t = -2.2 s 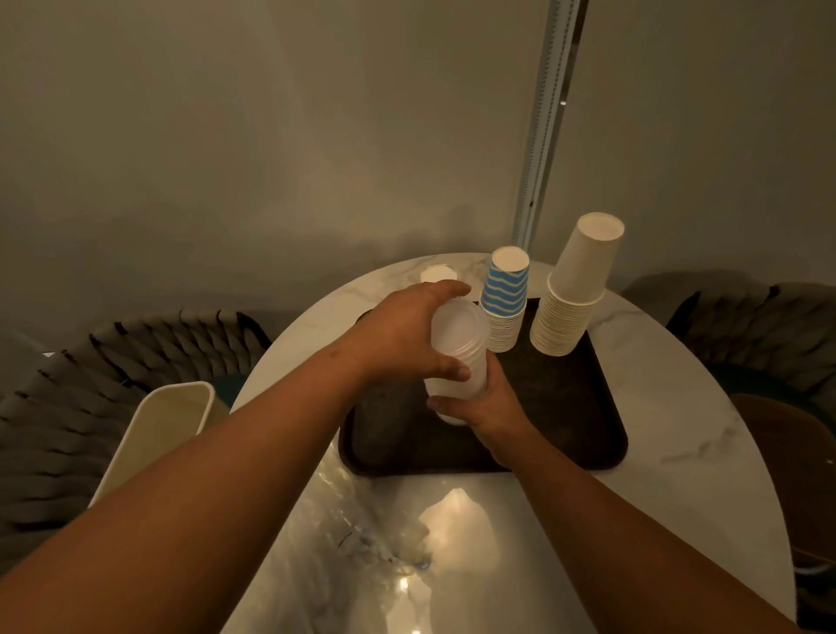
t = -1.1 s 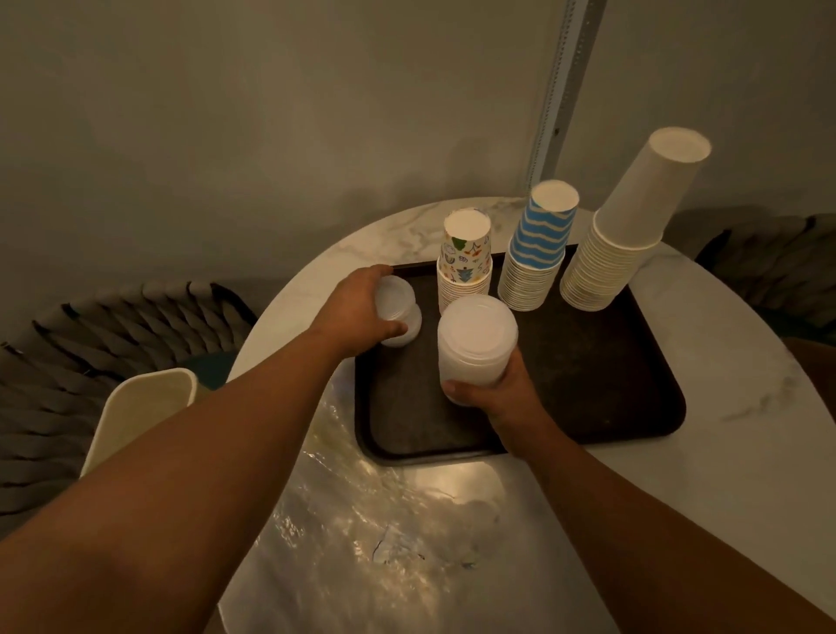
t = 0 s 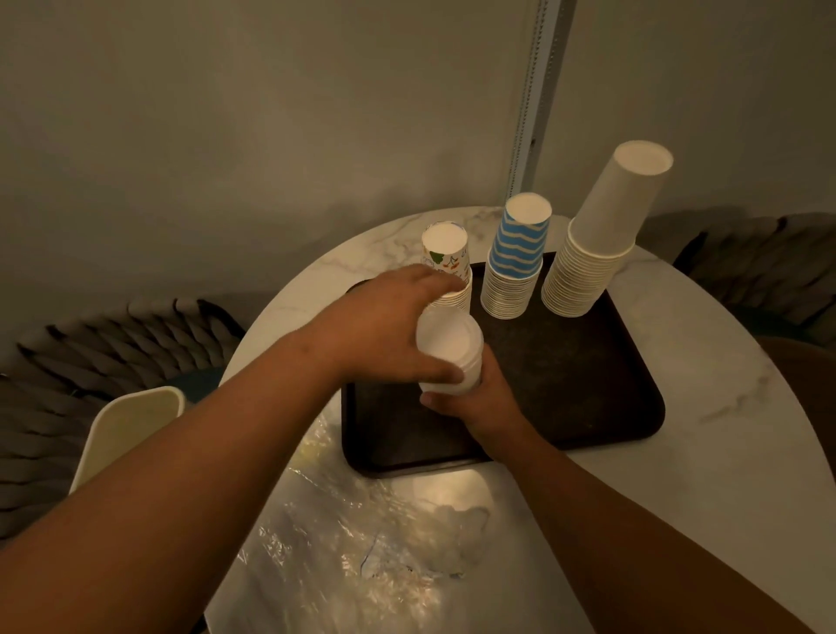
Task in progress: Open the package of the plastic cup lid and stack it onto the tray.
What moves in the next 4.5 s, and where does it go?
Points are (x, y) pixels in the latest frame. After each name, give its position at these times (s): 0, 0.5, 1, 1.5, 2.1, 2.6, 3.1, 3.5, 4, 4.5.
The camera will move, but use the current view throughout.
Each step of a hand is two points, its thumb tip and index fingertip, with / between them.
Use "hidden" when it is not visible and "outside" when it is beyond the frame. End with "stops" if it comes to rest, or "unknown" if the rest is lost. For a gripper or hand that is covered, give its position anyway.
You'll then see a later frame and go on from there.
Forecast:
translucent plastic lid: hidden (452, 332) (403, 280) (383, 325) (385, 322) (365, 319) (365, 319) (365, 319) hidden hidden
translucent plastic lid: hidden hidden hidden hidden hidden hidden (450, 340) (383, 275) (387, 322) (382, 327)
left hand: (460, 374)/(464, 275) (456, 378)/(469, 279) (424, 320)/(414, 239) (389, 354)/(385, 292) (397, 354)/(387, 285) (465, 398)/(473, 292) (462, 384)/(471, 292) (402, 308)/(389, 237) (391, 353)/(390, 289) (390, 335)/(388, 284)

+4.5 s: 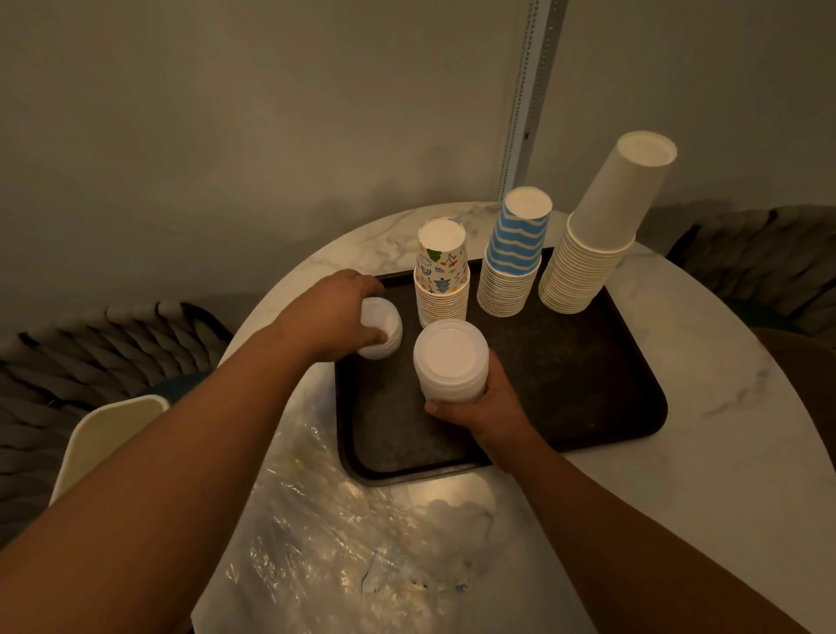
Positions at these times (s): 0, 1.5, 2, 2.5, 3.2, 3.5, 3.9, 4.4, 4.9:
translucent plastic lid: hidden (376, 301) (385, 323) (372, 322) (372, 322) (372, 322) hidden hidden hidden
translucent plastic lid: hidden hidden hidden hidden (447, 343) (374, 283) (380, 314) stops
left hand: (386, 337)/(382, 284) (382, 333)/(380, 266) (386, 354)/(386, 284) (469, 410)/(472, 312) (455, 380)/(459, 288) (383, 321)/(373, 242) (384, 344)/(383, 278) (385, 343)/(378, 265) (476, 402)/(474, 318)

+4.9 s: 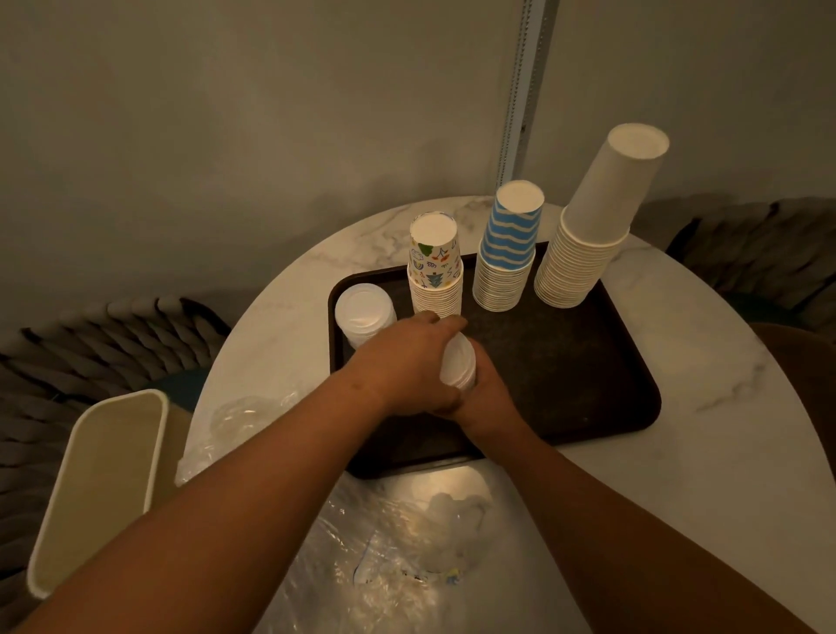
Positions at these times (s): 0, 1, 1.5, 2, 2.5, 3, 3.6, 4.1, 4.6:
translucent plastic lid: hidden hidden (447, 352) (368, 279) (372, 307) (369, 304) (369, 304) hidden hidden
translucent plastic lid: hidden hidden hidden hidden hidden hidden hidden (363, 282) (374, 303)
left hand: (468, 395)/(467, 312) (461, 391)/(459, 304) (461, 386)/(461, 301) (381, 315)/(376, 239) (375, 338)/(380, 273) (405, 325)/(393, 269) (464, 385)/(460, 310) (374, 318)/(372, 245) (371, 334)/(381, 271)

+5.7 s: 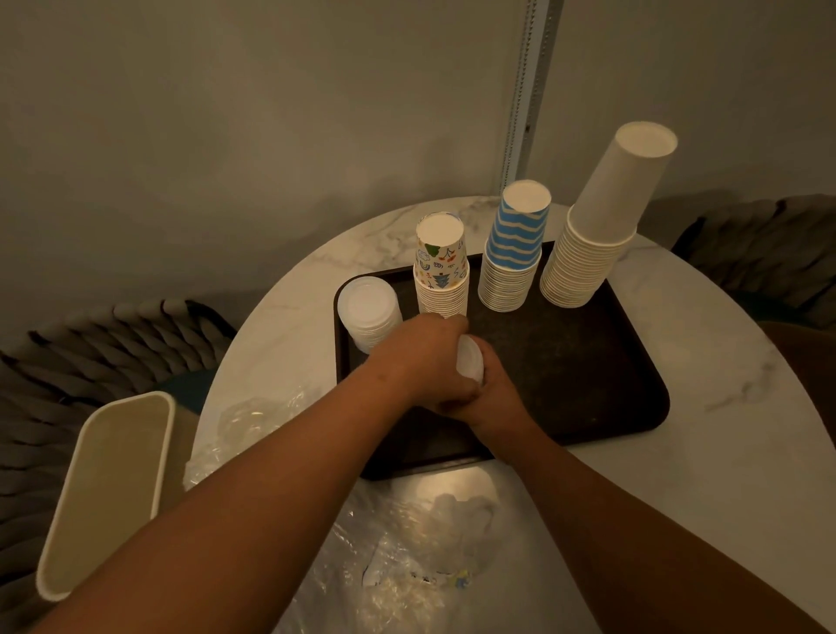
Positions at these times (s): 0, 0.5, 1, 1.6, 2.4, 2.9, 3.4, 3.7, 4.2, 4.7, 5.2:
stack of translucent plastic lids: (468, 362) (451, 368) (450, 369) (448, 367) (467, 345) (455, 344) (454, 352) (456, 357) (458, 341) (474, 344) (458, 342)
translucent plastic lid: hidden (394, 285) (380, 297) (362, 297) (362, 297) hidden hidden hidden hidden hidden hidden
translucent plastic lid: hidden hidden hidden hidden (452, 341) (408, 319) (378, 294) (383, 297) (364, 295) stops
left hand: (481, 382)/(467, 333) (413, 310)/(397, 246) (388, 323)/(386, 266) (445, 344)/(430, 303) (480, 354)/(463, 299) (436, 335)/(414, 277) (383, 321)/(385, 257) (388, 335)/(391, 260) (492, 342)/(467, 306) (486, 348)/(471, 306) (450, 330)/(438, 303)
right hand: (422, 404)/(453, 337) (423, 405)/(453, 341) (423, 405)/(454, 340) (421, 410)/(446, 343) (441, 384)/(455, 298) (428, 388)/(455, 305) (426, 388)/(456, 314) (430, 392)/(458, 318) (426, 393)/(449, 312) (445, 395)/(452, 305) (424, 387)/(448, 298)

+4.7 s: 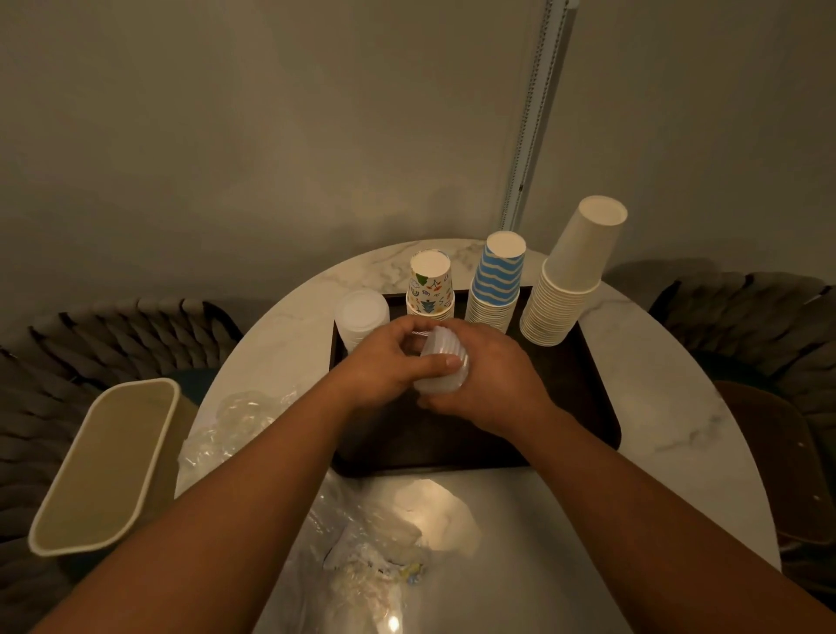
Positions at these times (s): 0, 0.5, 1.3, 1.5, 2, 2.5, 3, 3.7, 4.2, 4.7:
stack of translucent plastic lids: (444, 359) (431, 357) (427, 368) (427, 371) (431, 379) (441, 361) (454, 364) (447, 360) (452, 363) (452, 355)
translucent plastic lid: hidden (409, 346) (371, 305) (375, 307) (375, 306) (358, 306) (358, 306) hidden hidden hidden
translucent plastic lid: hidden hidden hidden hidden hidden hidden hidden (352, 286) (371, 297) (364, 298)
left hand: (453, 363)/(446, 328) (425, 345)/(420, 323) (378, 331)/(385, 278) (381, 331)/(388, 280) (386, 341)/(388, 269) (461, 369)/(438, 356) (452, 346)/(457, 348) (382, 301)/(350, 270) (378, 327)/(387, 270) (409, 309)/(395, 250)
right hand: (414, 399)/(430, 326) (398, 391)/(429, 320) (397, 389)/(432, 332) (398, 393)/(432, 334) (403, 404)/(434, 339) (408, 410)/(446, 313) (420, 403)/(448, 316) (407, 383)/(436, 328) (414, 382)/(445, 332) (411, 379)/(445, 321)

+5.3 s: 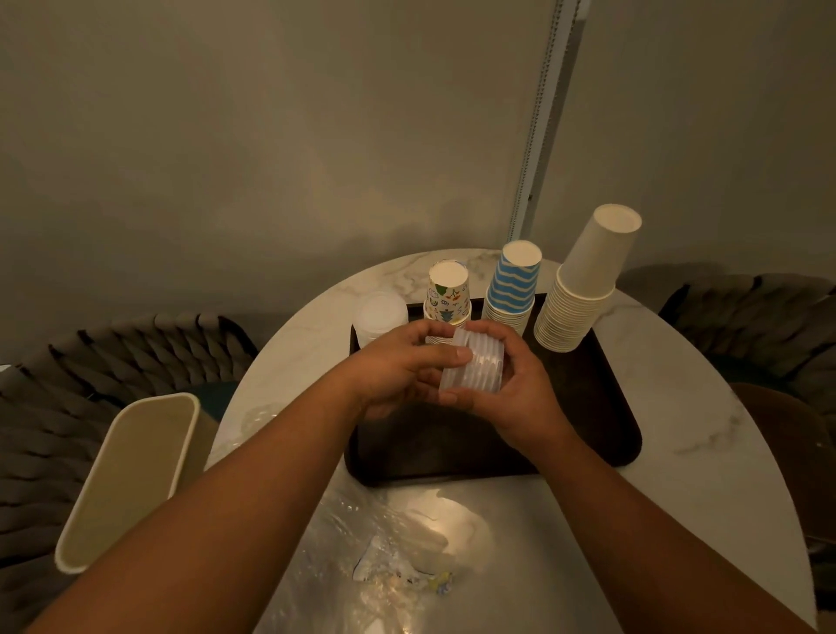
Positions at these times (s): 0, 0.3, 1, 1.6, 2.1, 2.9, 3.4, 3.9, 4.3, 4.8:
stack of translucent plastic lids: (477, 362) (482, 356) (478, 363) (481, 356) (485, 357) (473, 363) (476, 362) (480, 362) (473, 357) (418, 327)
translucent plastic lid: (453, 358) (421, 326) (395, 307) (389, 306) (382, 306) hidden hidden hidden hidden hidden
translucent plastic lid: hidden hidden hidden hidden (465, 350) (391, 293) (396, 299) (385, 294) (385, 294) hidden
left hand: (467, 359)/(463, 338) (438, 327)/(433, 301) (390, 333)/(407, 280) (466, 319)/(443, 322) (480, 359)/(465, 349) (393, 333)/(406, 275) (391, 335)/(408, 286) (404, 332)/(403, 252) (486, 359)/(468, 356) (443, 333)/(419, 307)
right hand: (441, 395)/(465, 325) (438, 381)/(468, 322) (436, 384)/(466, 329) (440, 381)/(467, 319) (435, 391)/(464, 312) (431, 391)/(457, 326) (436, 390)/(461, 325) (437, 392)/(465, 323) (424, 398)/(452, 310) (450, 343)/(457, 302)

